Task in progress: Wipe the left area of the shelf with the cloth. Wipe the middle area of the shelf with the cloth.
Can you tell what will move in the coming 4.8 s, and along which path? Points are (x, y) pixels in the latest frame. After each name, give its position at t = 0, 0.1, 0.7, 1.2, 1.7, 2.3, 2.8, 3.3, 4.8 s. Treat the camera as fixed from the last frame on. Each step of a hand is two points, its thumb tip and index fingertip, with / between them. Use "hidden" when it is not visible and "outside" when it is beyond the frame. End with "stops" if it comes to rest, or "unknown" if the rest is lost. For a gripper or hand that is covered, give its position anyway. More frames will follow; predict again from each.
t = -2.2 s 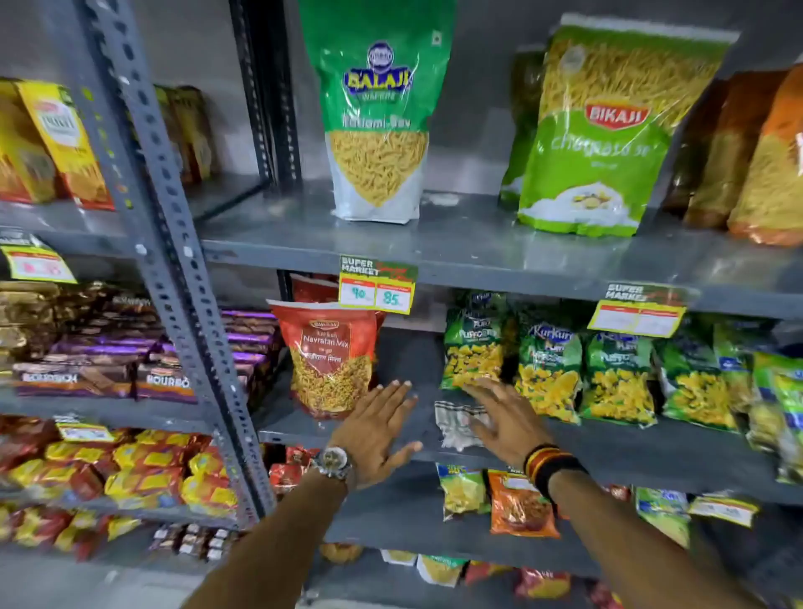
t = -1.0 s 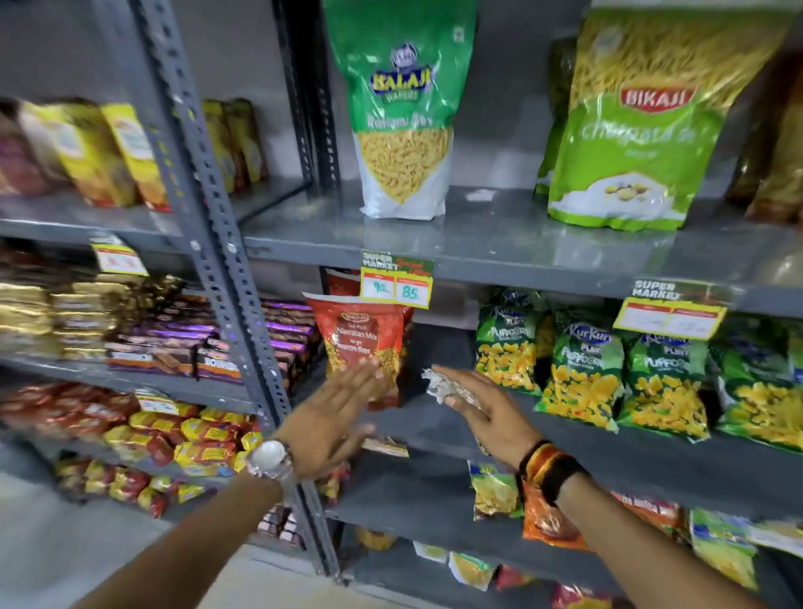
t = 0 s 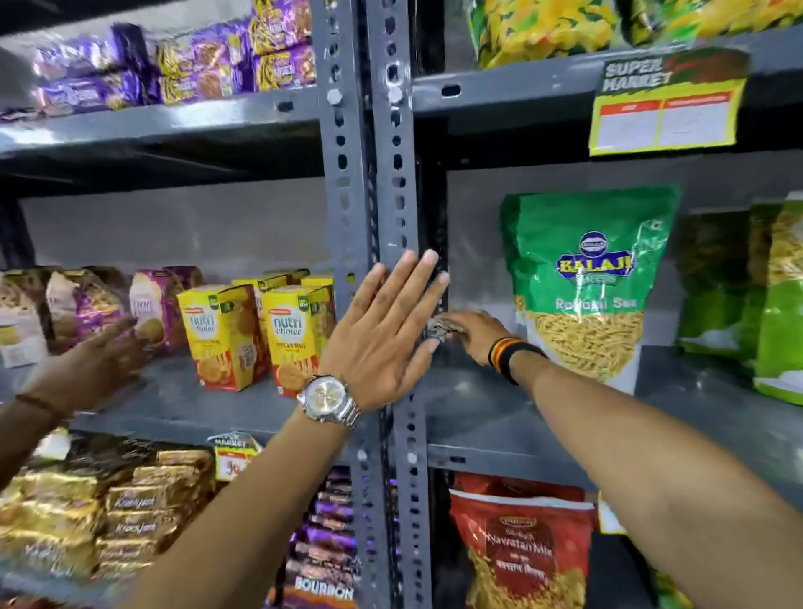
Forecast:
crumpled grey-white checked cloth: (443, 329) (441, 331) (453, 385) (459, 409) (448, 378) (556, 377) (629, 422) (654, 396) (644, 330)
left hand: (431, 332)/(434, 270) (431, 332)/(434, 270) (433, 333)/(436, 270) (436, 334)/(435, 270) (429, 326)/(437, 261) (427, 326)/(437, 261) (429, 327)/(438, 262) (430, 327)/(437, 263) (645, 473)/(619, 415)
right hand: (456, 337)/(436, 316) (448, 337)/(433, 325) (446, 388)/(425, 374) (465, 415)/(438, 398) (462, 383)/(438, 370) (569, 383)/(539, 358) (639, 422)/(600, 395) (667, 405)/(627, 381) (651, 343)/(636, 332)

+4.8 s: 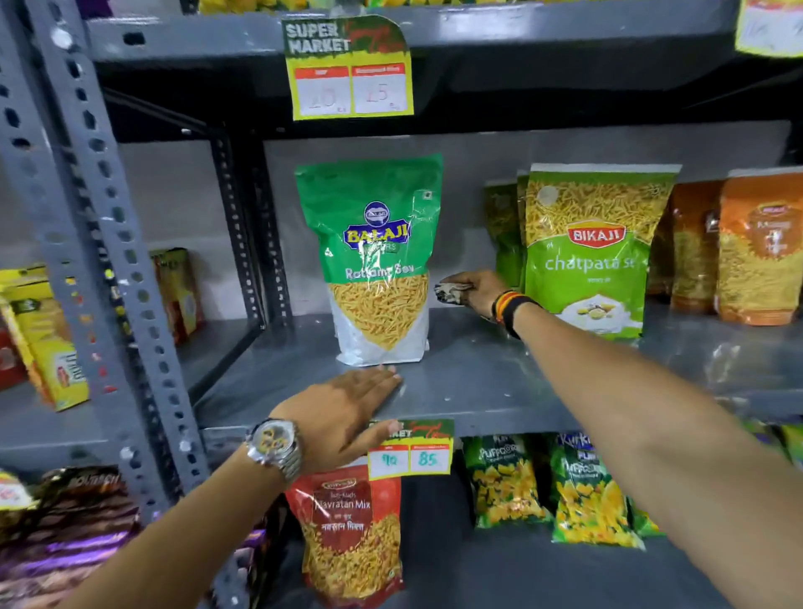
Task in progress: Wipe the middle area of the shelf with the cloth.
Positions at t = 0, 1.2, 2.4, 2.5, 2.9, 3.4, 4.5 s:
crumpled grey-white checked cloth: (452, 293) (462, 332) (539, 347) (539, 347) (596, 331) (577, 346) (709, 326)
left hand: (395, 419)/(397, 371) (398, 418)/(399, 367) (409, 418)/(407, 363) (406, 420)/(408, 362) (470, 432)/(458, 363) (549, 422)/(507, 359) (631, 421)/(571, 353)
right hand: (459, 303)/(449, 295) (473, 334)/(455, 328) (561, 347)/(528, 333) (558, 349)/(529, 331) (630, 331)/(588, 316) (607, 341)/(568, 337) (733, 322)/(686, 315)

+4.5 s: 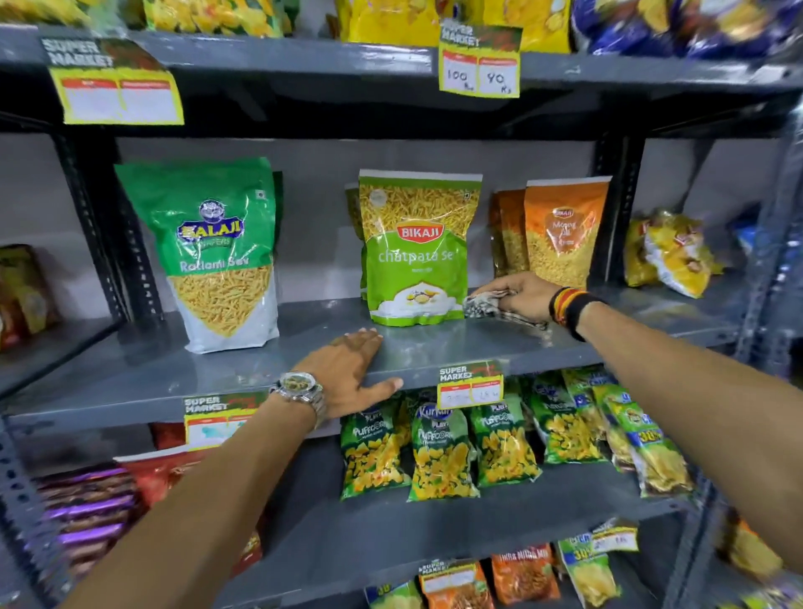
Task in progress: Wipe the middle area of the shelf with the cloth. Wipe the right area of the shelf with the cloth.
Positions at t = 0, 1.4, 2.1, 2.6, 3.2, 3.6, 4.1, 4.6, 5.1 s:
crumpled grey-white checked cloth: (487, 305) (479, 297) (501, 323) (486, 328) (535, 339) (575, 289) (575, 320) (574, 321) (637, 282)
left hand: (402, 382)/(381, 332) (462, 375)/(445, 325) (466, 372)/(440, 329) (465, 374)/(440, 329) (471, 376)/(442, 329) (529, 366)/(496, 325) (539, 364)/(507, 322) (533, 365)/(509, 321) (586, 354)/(550, 313)
right hand: (504, 302)/(470, 297) (490, 298)/(471, 293) (517, 324)/(489, 321) (505, 324)/(478, 322) (560, 334)/(526, 328) (590, 290)/(564, 284) (588, 321)/(565, 316) (595, 318)/(566, 313) (656, 281)/(627, 274)

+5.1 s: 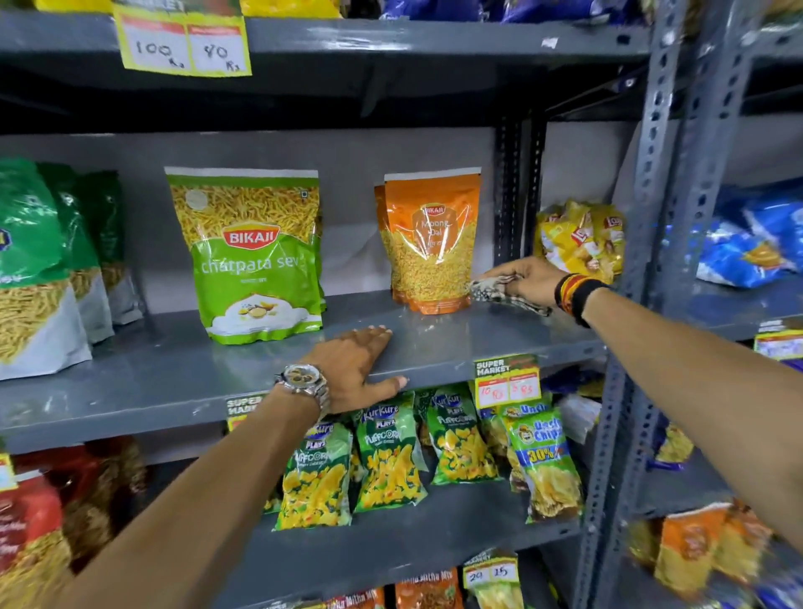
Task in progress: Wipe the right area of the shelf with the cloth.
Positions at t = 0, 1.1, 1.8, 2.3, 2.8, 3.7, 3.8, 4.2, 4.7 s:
crumpled grey-white checked cloth: (493, 290) (528, 298) (503, 273) (517, 294) (530, 289) (499, 327) (507, 285) (500, 295) (509, 325)
left hand: (404, 379)/(389, 327) (461, 371)/(440, 319) (474, 365)/(460, 313) (475, 369)/(457, 321) (455, 374)/(438, 323) (435, 377)/(424, 325) stops
right hand: (512, 289)/(483, 280) (549, 296)/(519, 287) (511, 272)/(500, 269) (528, 297)/(511, 293) (549, 293)/(522, 281) (526, 319)/(493, 319) (528, 283)/(502, 277) (509, 296)/(494, 293) (534, 324)/(498, 321)

